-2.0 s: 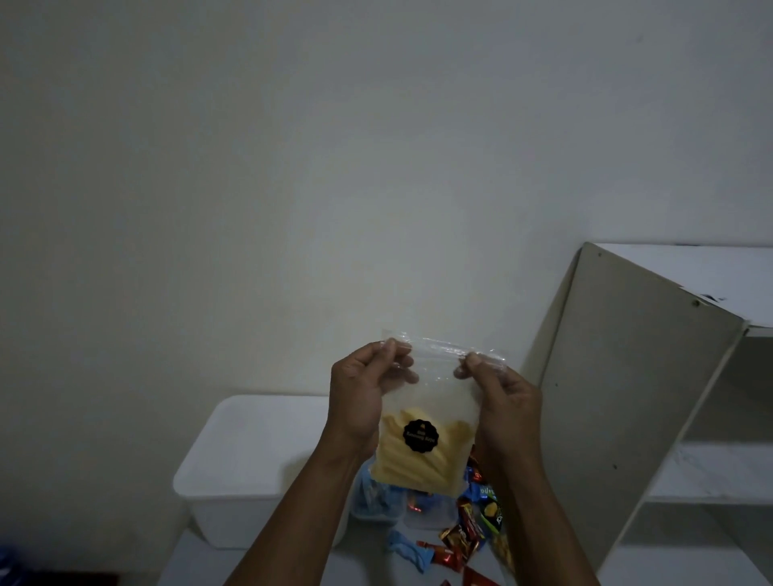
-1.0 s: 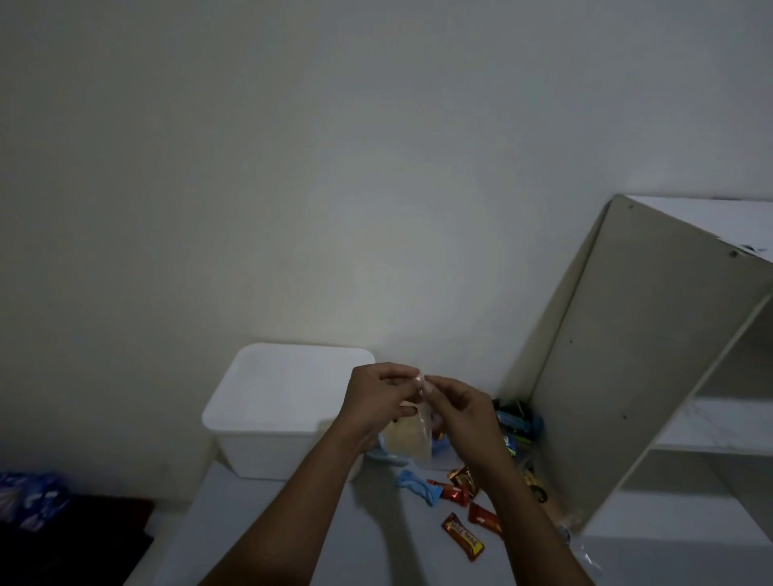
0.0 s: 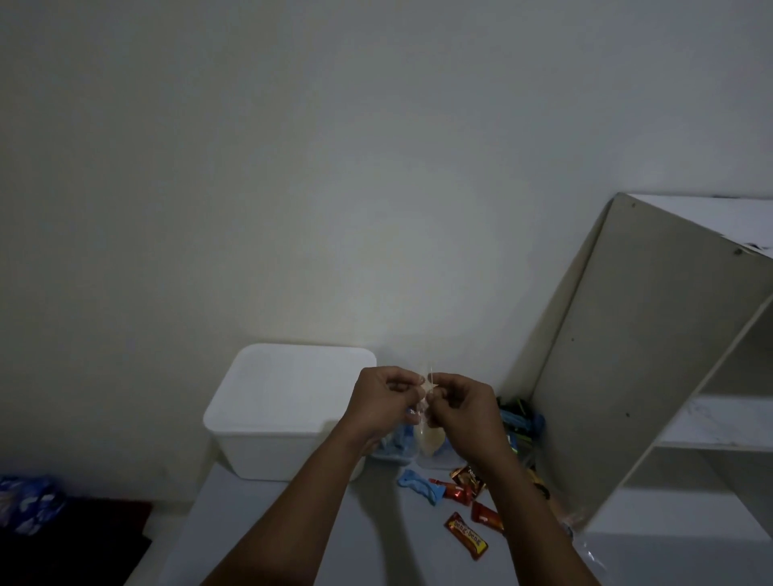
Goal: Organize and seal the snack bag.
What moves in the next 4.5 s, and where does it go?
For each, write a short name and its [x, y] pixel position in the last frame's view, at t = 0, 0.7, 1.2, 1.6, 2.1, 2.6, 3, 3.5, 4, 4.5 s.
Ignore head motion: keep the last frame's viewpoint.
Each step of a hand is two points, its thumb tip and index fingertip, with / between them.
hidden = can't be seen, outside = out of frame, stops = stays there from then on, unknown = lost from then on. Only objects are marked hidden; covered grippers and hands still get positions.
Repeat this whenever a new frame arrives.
clear bag of pale yellow snack sticks: [428, 429] [418, 421] [413, 432] [419, 427] [384, 521] outside outside [361, 585] [365, 563] [365, 563]
left hand: [421, 394]/[423, 384] [419, 384]/[423, 379] [425, 383]/[428, 383] [397, 388]/[401, 358] [374, 495]/[365, 490] outside/[331, 568] [367, 585]/[344, 561] [464, 479]/[446, 460] [509, 464]/[509, 459] [505, 422]/[501, 417]
right hand: [433, 395]/[427, 379] [436, 397]/[423, 394] [438, 384]/[427, 386] [440, 380]/[432, 396] [404, 513]/[412, 497] outside outside/[396, 577] [496, 470]/[495, 469] [525, 449]/[519, 449] [521, 418]/[520, 390]

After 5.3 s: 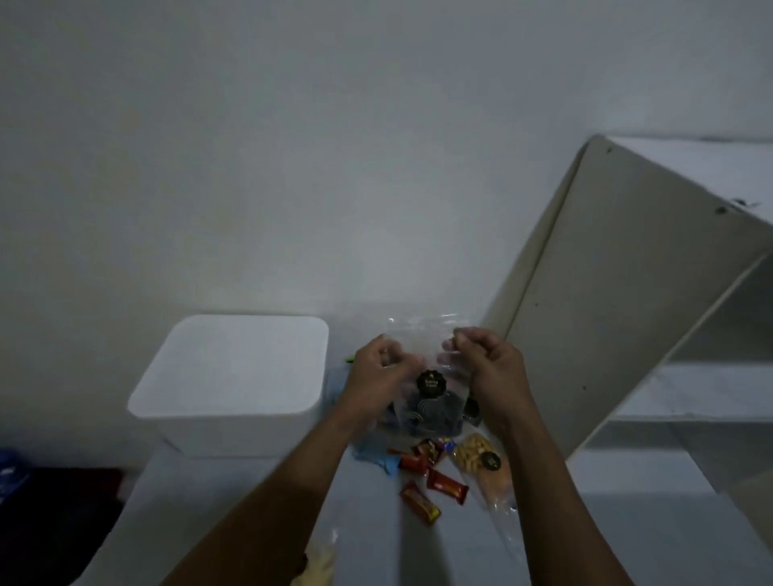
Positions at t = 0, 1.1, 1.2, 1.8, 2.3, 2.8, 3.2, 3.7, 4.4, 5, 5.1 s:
clear bag of dark snacks: [430, 389] [278, 390] [278, 394] [276, 395] [279, 392] [269, 385] [252, 390] [243, 385] [238, 367] [243, 358] [236, 359]
left hand: [422, 359]/[407, 360] [269, 253]/[274, 256] [271, 256]/[278, 256] [276, 264]/[269, 266] [239, 246]/[255, 249] [207, 240]/[235, 249] [239, 247]/[252, 256] [236, 255]/[256, 258] [244, 235]/[247, 236] [180, 208]/[211, 222] [174, 205]/[191, 228]
right hand: [458, 337]/[452, 336] [359, 250]/[339, 266] [346, 251]/[330, 270] [310, 259]/[301, 270] [320, 256]/[311, 266] [314, 251]/[314, 250] [280, 257]/[270, 259] [259, 250]/[250, 250] [276, 233]/[261, 238] [335, 224]/[286, 225] [331, 226]/[289, 224]

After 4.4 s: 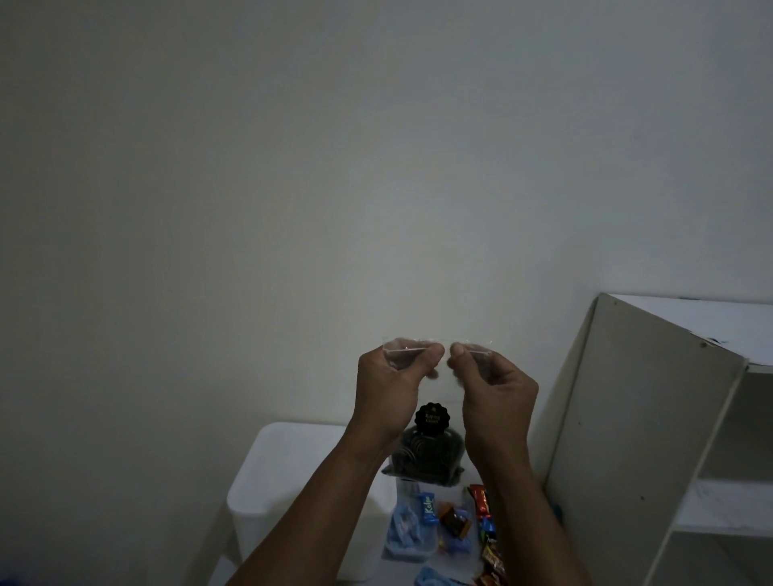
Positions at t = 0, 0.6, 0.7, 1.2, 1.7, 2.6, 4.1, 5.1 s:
clear bag of dark snacks: [431, 425] [432, 421] [430, 420] [430, 430] [434, 440] [416, 472] [445, 492] [432, 512]
left hand: [439, 347]/[440, 347] [407, 332]/[420, 340] [407, 330]/[411, 342] [418, 338]/[422, 351] [429, 356]/[438, 360] [416, 404]/[414, 417] [440, 451]/[439, 444] [413, 459]/[404, 436]
right hand: [457, 347]/[453, 348] [488, 343]/[463, 342] [488, 344]/[464, 342] [451, 351]/[445, 354] [449, 363]/[446, 361] [445, 452]/[433, 440] [446, 463]/[446, 431] [474, 451]/[453, 452]

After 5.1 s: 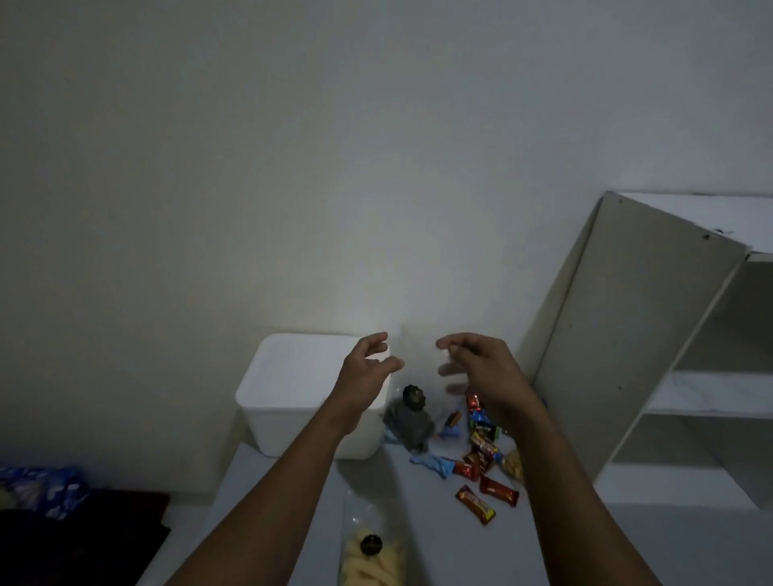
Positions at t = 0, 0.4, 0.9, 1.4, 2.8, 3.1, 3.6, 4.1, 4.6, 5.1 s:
clear bag of dark snacks: [415, 401] [421, 463] [442, 560] [464, 570] [493, 569] stops
clear bag of golden snack nuggets: [513, 465] [513, 465] [513, 465] [513, 465] [554, 444] [532, 423] [494, 350] [437, 310] [459, 324] [473, 319]
left hand: [399, 358]/[391, 339] [407, 447]/[407, 451] [437, 575]/[426, 549] outside/[467, 579] [545, 448]/[546, 436] [517, 420]/[513, 420] [492, 309]/[493, 310] [452, 236]/[458, 241] [468, 232]/[472, 236] [472, 215]/[484, 226]
right hand: [456, 348]/[437, 350] [435, 444]/[448, 441] outside/[473, 553] outside [551, 491]/[547, 492] [550, 434]/[547, 438] [526, 306]/[515, 308] [486, 238]/[470, 245] [490, 237]/[481, 243] [493, 230]/[481, 230]

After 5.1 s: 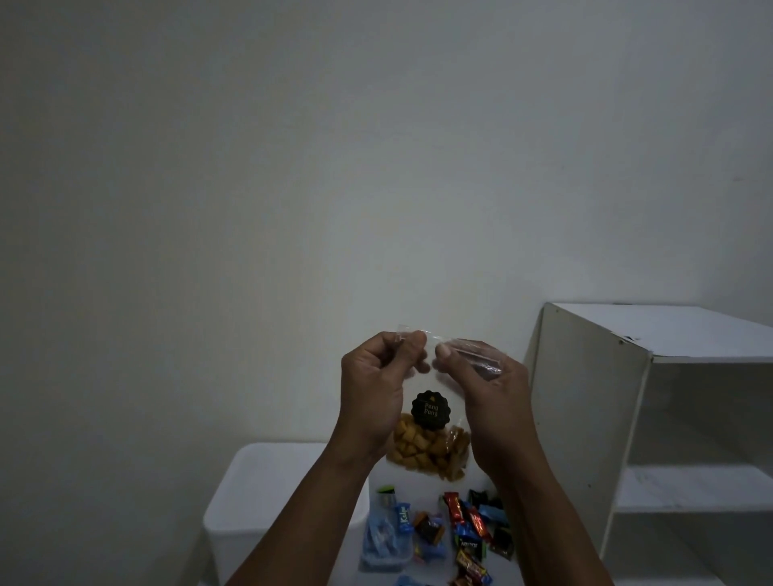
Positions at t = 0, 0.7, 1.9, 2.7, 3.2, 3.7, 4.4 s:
clear bag of golden snack nuggets: [430, 419] [415, 416] [411, 425] [400, 446] [408, 443] [410, 473] outside
left hand: [425, 338]/[434, 345] [412, 337]/[421, 345] [387, 361]/[378, 384] [407, 411]/[407, 397] [401, 423]/[400, 399] [403, 429]/[395, 414] outside
right hand: [442, 348]/[434, 347] [426, 345]/[417, 344] [430, 379]/[423, 365] [420, 395]/[408, 408] [417, 424]/[413, 397] [401, 526]/[417, 484] outside

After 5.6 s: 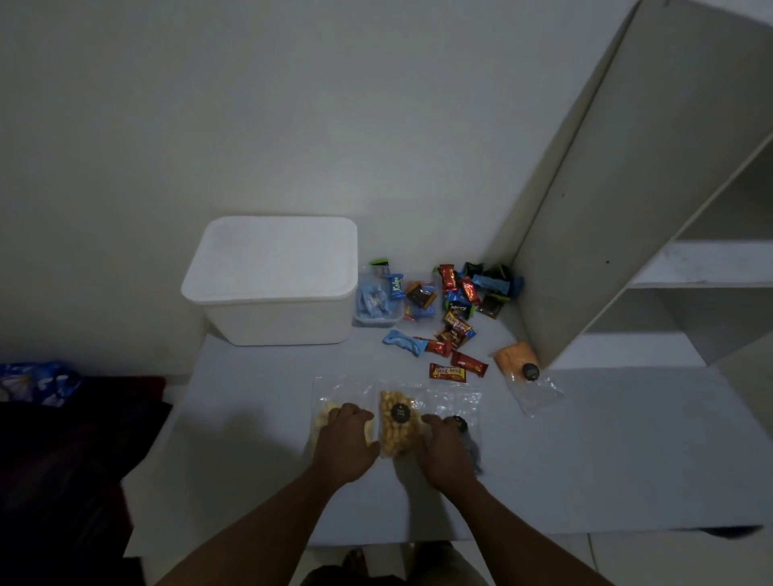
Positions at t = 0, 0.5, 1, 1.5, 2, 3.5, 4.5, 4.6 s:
clear bag of pale yellow snack sticks: [338, 417] [332, 431] [332, 431] [332, 431] [332, 431] hidden hidden hidden
clear bag of orange snacks: [527, 371] [527, 371] [538, 367] [520, 373] [526, 347] [522, 160] [529, 153] [537, 151]
left hand: [381, 441]/[371, 411] [512, 398]/[505, 371] [538, 398]/[539, 373] [523, 391]/[519, 372] [533, 355]/[514, 330] outside outside outside
right hand: [419, 435]/[423, 419] [542, 418]/[536, 432] [543, 421]/[546, 421] [542, 402]/[543, 409] [550, 355]/[543, 349] [628, 4]/[598, 26] outside/[600, 2] outside

